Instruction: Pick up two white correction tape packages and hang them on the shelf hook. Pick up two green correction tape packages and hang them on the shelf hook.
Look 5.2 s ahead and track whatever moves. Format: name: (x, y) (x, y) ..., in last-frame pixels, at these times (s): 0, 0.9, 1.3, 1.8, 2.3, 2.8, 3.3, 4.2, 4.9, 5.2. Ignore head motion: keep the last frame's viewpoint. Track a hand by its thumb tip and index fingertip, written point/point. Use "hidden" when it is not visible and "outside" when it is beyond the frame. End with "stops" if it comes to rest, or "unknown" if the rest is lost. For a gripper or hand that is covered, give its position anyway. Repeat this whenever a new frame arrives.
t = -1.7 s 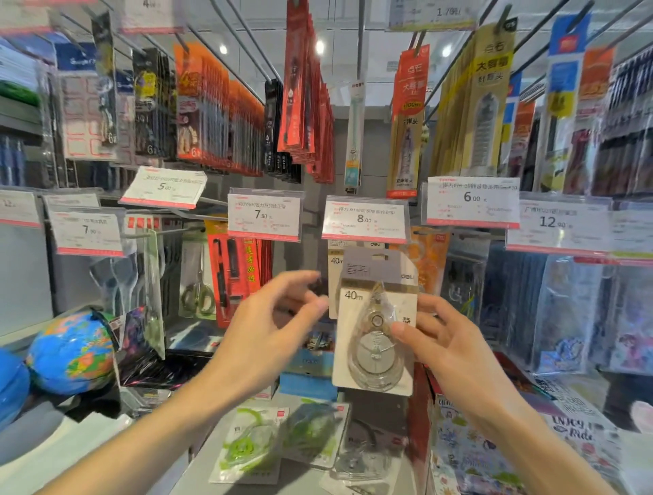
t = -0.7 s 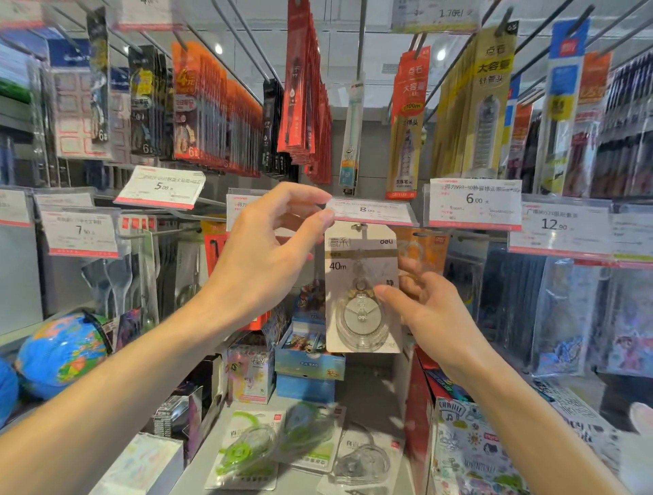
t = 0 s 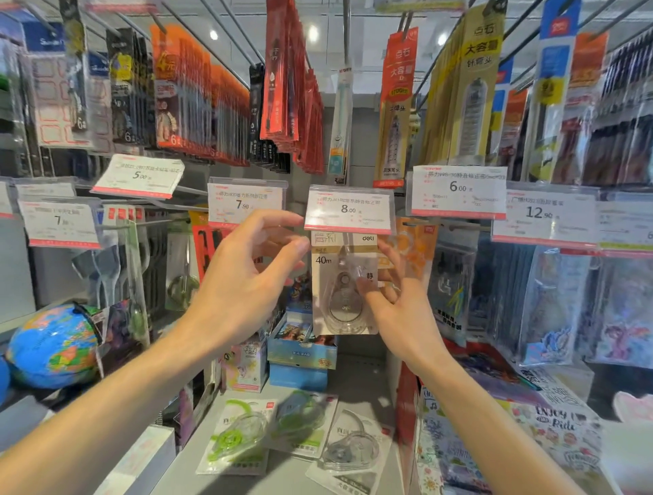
white 40m correction tape package: (346, 278) (344, 266) (344, 267) (343, 271) (340, 262) stops
green correction tape package: (301, 421) (301, 421) (301, 421) (301, 421) (301, 421) (301, 421) (301, 421) (305, 419) (301, 398) (263, 369)
left hand: (305, 239)/(305, 221) (327, 255)/(317, 234) (329, 245)/(317, 233) (327, 250)/(322, 230) (284, 303)/(281, 287) (188, 360)/(184, 350) (182, 401)/(181, 389) (297, 418)/(297, 413) (290, 402)/(292, 364) (247, 381)/(252, 335)
right hand: (364, 283)/(379, 241) (353, 263)/(379, 245) (354, 258)/(367, 255) (359, 262)/(366, 255) (377, 316)/(374, 313) (330, 375)/(323, 379) (301, 425)/(296, 433) (317, 413)/(321, 418) (315, 398)/(341, 380) (287, 375)/(295, 361)

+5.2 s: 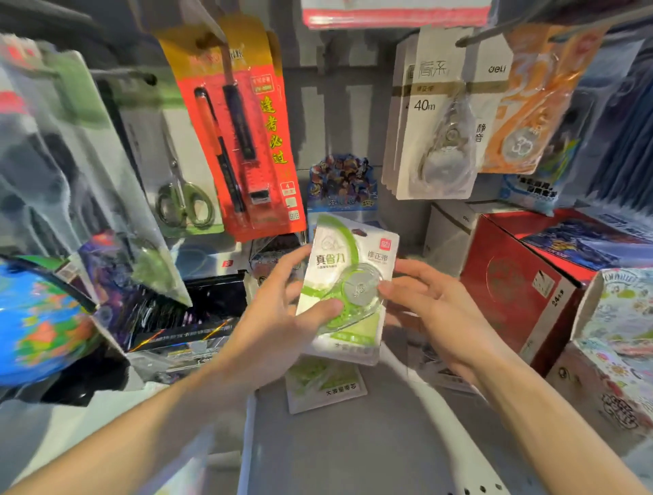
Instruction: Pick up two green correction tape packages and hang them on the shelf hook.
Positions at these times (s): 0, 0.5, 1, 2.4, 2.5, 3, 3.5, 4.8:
green correction tape package: (347, 289) (270, 319) (290, 317) (327, 223) (329, 202) (342, 154) (291, 43) (261, 171)
green correction tape package: (323, 376) (314, 368) (345, 364) (502, 268) (534, 240) (626, 170) (541, 92) (367, 125)
7.90 price tag in clear holder: (396, 10) (396, 10) (396, 10) (396, 10) (396, 10) outside outside (378, 7)
left hand: (337, 309)/(321, 250) (269, 324)/(261, 257) (289, 323)/(283, 263) (311, 250)/(294, 183) (311, 232)/(293, 154) (317, 198)/(288, 78) (272, 147)/outside (247, 207)/(213, 114)
right hand: (380, 290)/(379, 270) (307, 355)/(330, 359) (343, 363)/(366, 344) (496, 278)/(521, 253) (519, 257)/(546, 227) (564, 209)/(573, 167) (479, 147)/(501, 137) (373, 115)/(400, 75)

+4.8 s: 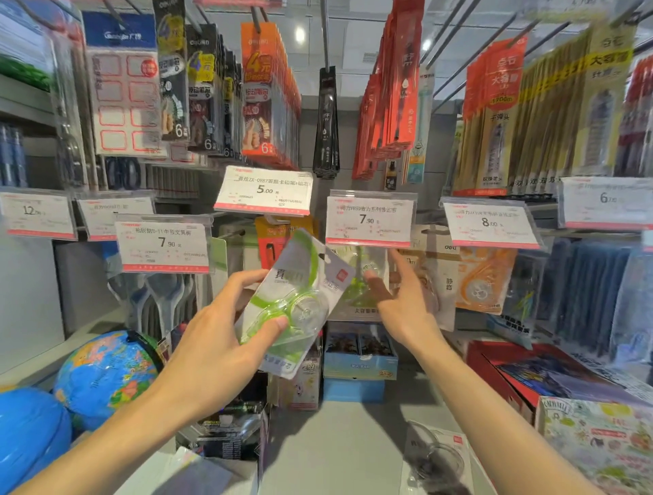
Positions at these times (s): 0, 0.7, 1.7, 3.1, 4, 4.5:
green correction tape package: (296, 302) (362, 329) (372, 277) (348, 263) (358, 265) (358, 265)
green correction tape package: (359, 278) (349, 264) hidden hidden hidden hidden
7.90 price tag in clear holder: (370, 218) (370, 218) (374, 200) (381, 213) stops
left hand: (286, 320)/(279, 275) (345, 339)/(337, 302) (342, 260)/(333, 208) (345, 266)/(329, 231) (332, 337)/(335, 321) (407, 469)/(406, 451)
right hand: (369, 267)/(389, 243) (377, 336)/(381, 320) (391, 288)/(397, 256) (372, 264)/(375, 240) (416, 326)/(421, 312) (443, 464)/(459, 474)

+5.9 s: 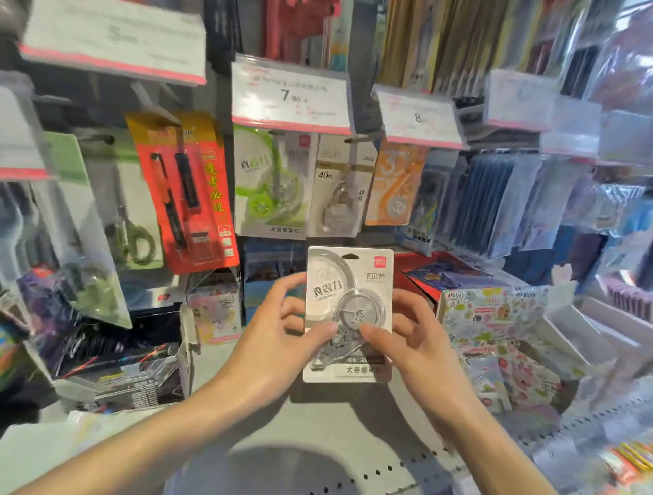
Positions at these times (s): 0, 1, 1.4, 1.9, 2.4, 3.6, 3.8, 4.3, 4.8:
grey and white correction tape package: (348, 314) (380, 226) (328, 193) (321, 192) (296, 190) (286, 189) (287, 184) (278, 188) (282, 189)
7.90 price tag in clear holder: (292, 97) (295, 90) (305, 71) (308, 78) (279, 113) stops
left hand: (334, 325)/(316, 276) (299, 159)/(291, 120) (275, 131)/(276, 87) (274, 155)/(276, 119) (277, 193)/(240, 137) (289, 174)/(231, 133) (290, 173)/(222, 131) (289, 174)/(227, 133) (259, 199)/(222, 156)
right hand: (364, 330)/(377, 298) (370, 240)/(381, 203) (324, 196)/(333, 169) (310, 192)/(334, 176) (308, 185)/(324, 144) (308, 191)/(315, 166) (360, 206)/(365, 183) (338, 201)/(367, 157) (364, 209)/(373, 189)

